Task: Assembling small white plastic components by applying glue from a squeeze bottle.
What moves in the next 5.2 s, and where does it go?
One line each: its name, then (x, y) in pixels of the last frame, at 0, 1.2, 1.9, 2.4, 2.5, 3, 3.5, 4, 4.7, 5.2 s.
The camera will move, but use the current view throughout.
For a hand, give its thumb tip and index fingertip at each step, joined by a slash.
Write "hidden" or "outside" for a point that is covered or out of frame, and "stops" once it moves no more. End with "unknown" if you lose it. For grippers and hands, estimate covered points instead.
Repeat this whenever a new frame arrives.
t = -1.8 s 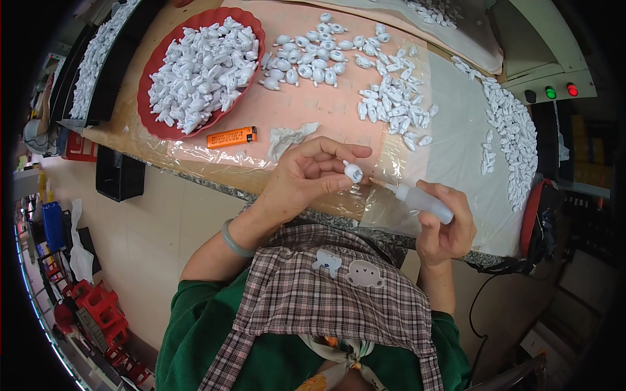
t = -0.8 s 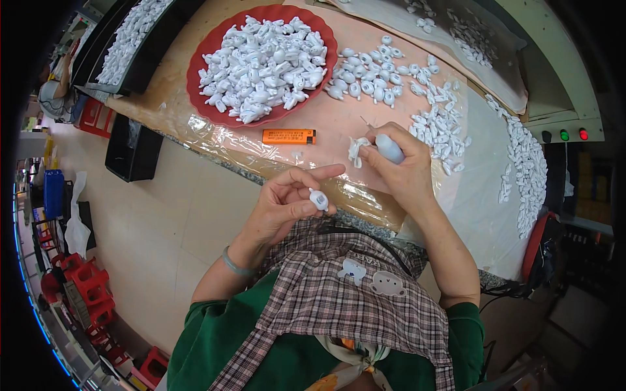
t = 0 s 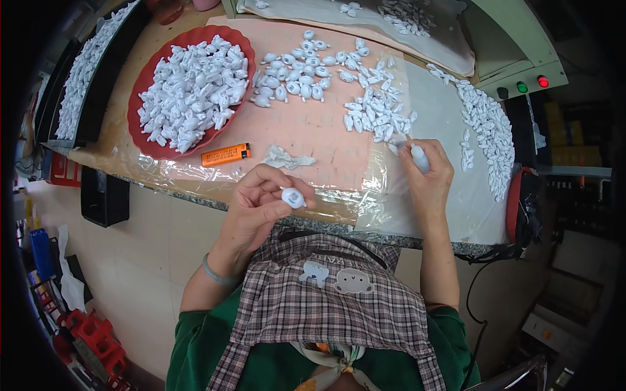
translucent glue squeeze bottle: (419, 156) (395, 204) (377, 221) (383, 195) (381, 192) (391, 206) (379, 220) (375, 228) stops
rounded white plastic body piece: (292, 197) (324, 197) (335, 213) (338, 214) (338, 214) (335, 203) (334, 209) (335, 219) stops
slender white plastic piece: (393, 148) (358, 193) (348, 200) (350, 200) (349, 198) (353, 203) (345, 211) (345, 219) stops
left hand: (288, 207)/(284, 184) (322, 204)/(326, 186) (331, 222)/(339, 203) (334, 223)/(343, 206) (334, 224)/(343, 207) (329, 210)/(338, 194) (331, 217)/(337, 200) (332, 227)/(338, 211) stops
right hand: (401, 152)/(407, 143) (365, 198)/(367, 187) (359, 208)/(354, 199) (357, 200)/(357, 188) (357, 200)/(356, 190) (363, 205)/(364, 196) (352, 214)/(355, 205) (346, 223)/(352, 214) stops

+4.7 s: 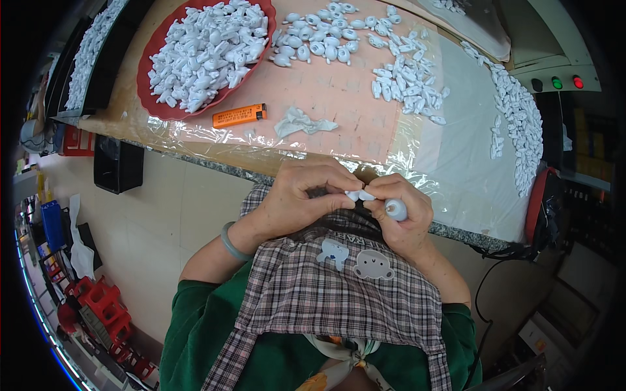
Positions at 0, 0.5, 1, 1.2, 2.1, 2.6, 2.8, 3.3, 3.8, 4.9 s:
translucent glue squeeze bottle: (395, 209) (394, 206) (395, 204) (395, 203) (393, 202) (391, 201) (393, 196) (403, 190) (400, 189) (394, 190)
rounded white plastic body piece: (353, 195) (353, 193) (352, 191) (352, 189) (351, 193) (350, 188) (343, 180) (327, 170) (331, 165) hidden
slender white plastic piece: (367, 195) (366, 193) (366, 190) (366, 189) (365, 188) (364, 188) (357, 182) (333, 157) (348, 167) hidden
left hand: (350, 204)/(358, 188) (350, 202)/(356, 184) (348, 199)/(356, 183) (349, 196)/(355, 181) (348, 201)/(354, 186) (345, 196)/(350, 180) (339, 187)/(345, 167) (310, 157)/(333, 150) (329, 176)/(336, 152) (325, 65)/(334, 50)

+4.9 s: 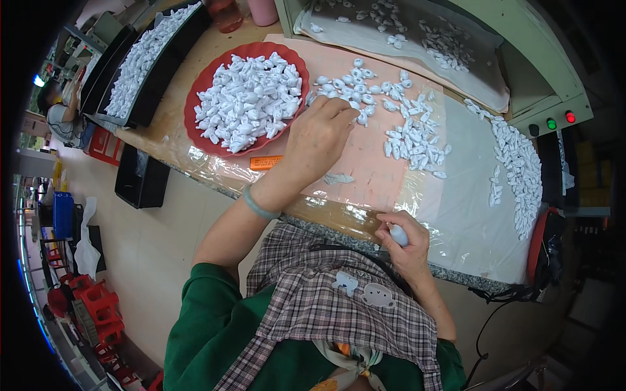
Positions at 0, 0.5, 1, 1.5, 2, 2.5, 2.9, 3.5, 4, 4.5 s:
translucent glue squeeze bottle: (398, 235) (397, 235) (397, 233) (410, 227) (440, 216) (442, 231) (439, 233) (434, 234) (435, 237) (426, 240)
rounded white plastic body piece: hidden hidden hidden (373, 186) (374, 207) (376, 217) (377, 218) (376, 222) (375, 224) (369, 215)
left hand: (346, 127)/(354, 114) (358, 136)/(365, 126) (346, 144)/(355, 138) (373, 199)/(381, 183) (367, 207)/(380, 199) (367, 215)/(380, 207) (368, 215)/(382, 209) (367, 219)/(384, 213) (367, 222)/(378, 218) (365, 216)/(369, 208)
right hand: (378, 232)/(382, 218) (377, 232)/(381, 219) (376, 232)/(381, 218) (401, 228)/(409, 207) (441, 220)/(446, 199) (452, 236)/(457, 204) (443, 242)/(453, 209) (438, 240)/(448, 211) (437, 247)/(448, 218) (423, 251)/(442, 224)

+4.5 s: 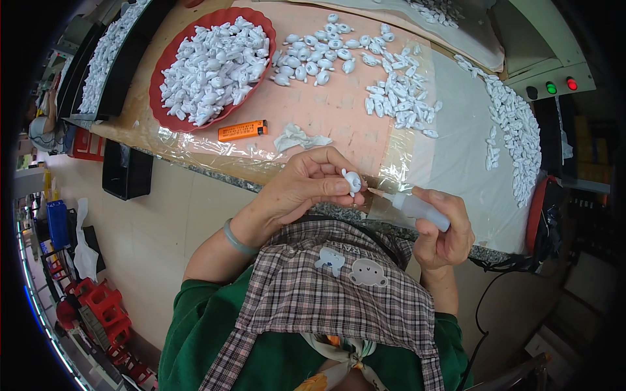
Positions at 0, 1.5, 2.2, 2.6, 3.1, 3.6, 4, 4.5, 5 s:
translucent glue squeeze bottle: (421, 210) (378, 109) (402, 122) (401, 170) (391, 185) (389, 192) (389, 207) (390, 231) (390, 234)
rounded white plastic body piece: (352, 182) (330, 176) (328, 173) (341, 177) (344, 187) (345, 194) (344, 207) (347, 226) (347, 225)
slender white plastic piece: hidden hidden (369, 129) (361, 179) (356, 192) (355, 200) (355, 209) (357, 227) (357, 227)
left hand: (348, 183)/(353, 174) (323, 178)/(331, 168) (322, 175)/(330, 166) (335, 178)/(344, 168) (340, 191)/(344, 182) (342, 201)/(345, 189) (341, 216)/(345, 197) (342, 240)/(348, 220) (342, 239)/(347, 219)
right hand: (417, 224)/(439, 192) (392, 112)/(373, 98) (375, 127)/(370, 125) (368, 175)/(370, 175) (360, 189)/(365, 186) (357, 196)/(362, 194) (356, 213)/(361, 204) (355, 231)/(363, 223) (354, 231)/(362, 223)

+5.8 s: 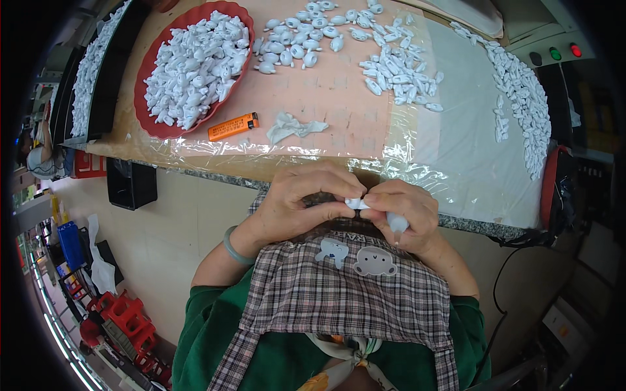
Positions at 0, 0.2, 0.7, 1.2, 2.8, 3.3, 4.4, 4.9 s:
translucent glue squeeze bottle: (397, 222) (392, 206) (411, 193) (404, 194) (438, 180) (430, 180) (424, 187) (453, 133)
rounded white plastic body piece: (352, 203) (343, 192) (177, 72) hidden hidden hidden hidden hidden
slender white plastic piece: (364, 204) (358, 196) (188, 68) hidden hidden hidden hidden hidden
rounded white plastic body piece: (310, 60) (310, 60) (310, 60) hidden (357, 165) (357, 168) (350, 163) (346, 159)
left hand: (350, 212)/(354, 196) (342, 200)/(348, 185) (187, 82)/(177, 58) (312, 68)/(313, 55) (345, 169)/(363, 150) (346, 170)/(365, 153) (347, 167)/(350, 154) (339, 166)/(350, 147)
right hand: (359, 210)/(370, 200) (356, 209)/(367, 188) (383, 187)/(388, 175) (378, 187)/(383, 175) (446, 191)/(453, 147) (435, 191)/(444, 149) (424, 201)/(442, 161) (440, 135)/(451, 118)

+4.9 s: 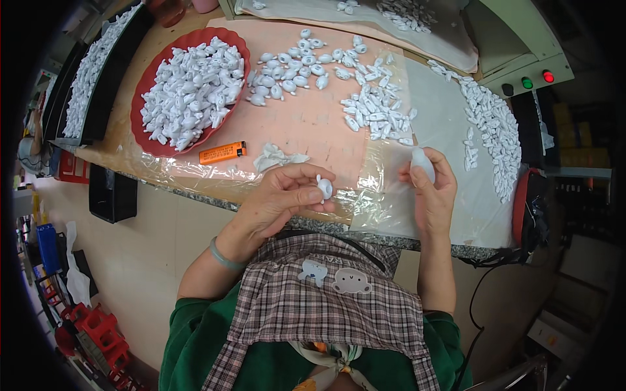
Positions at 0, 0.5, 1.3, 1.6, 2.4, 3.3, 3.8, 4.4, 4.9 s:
translucent glue squeeze bottle: (423, 164) (395, 137) (391, 196) (384, 198) (378, 215) (376, 219) (373, 222) (375, 231) (372, 235)
rounded white plastic body piece: (325, 188) (322, 191) (335, 192) (336, 197) (338, 211) (336, 214) (332, 207) (335, 219) (335, 222)
slender white plastic piece: hidden hidden (354, 195) (351, 198) (347, 214) (344, 216) (345, 213) (346, 218) (344, 221)
left hand: (318, 194)/(328, 177) (316, 197)/(327, 179) (328, 198)/(338, 182) (330, 205)/(339, 188) (335, 220)/(344, 201) (333, 224)/(341, 205) (329, 216)/(340, 198) (332, 222)/(342, 207) (331, 226)/(342, 210)
right hand: (410, 167)/(422, 150) (393, 140)/(386, 123) (361, 199)/(360, 188) (357, 200)/(361, 193) (350, 217)/(354, 211) (346, 220)/(352, 215) (340, 219)/(351, 206) (344, 220)/(353, 212) (341, 223)/(351, 217)

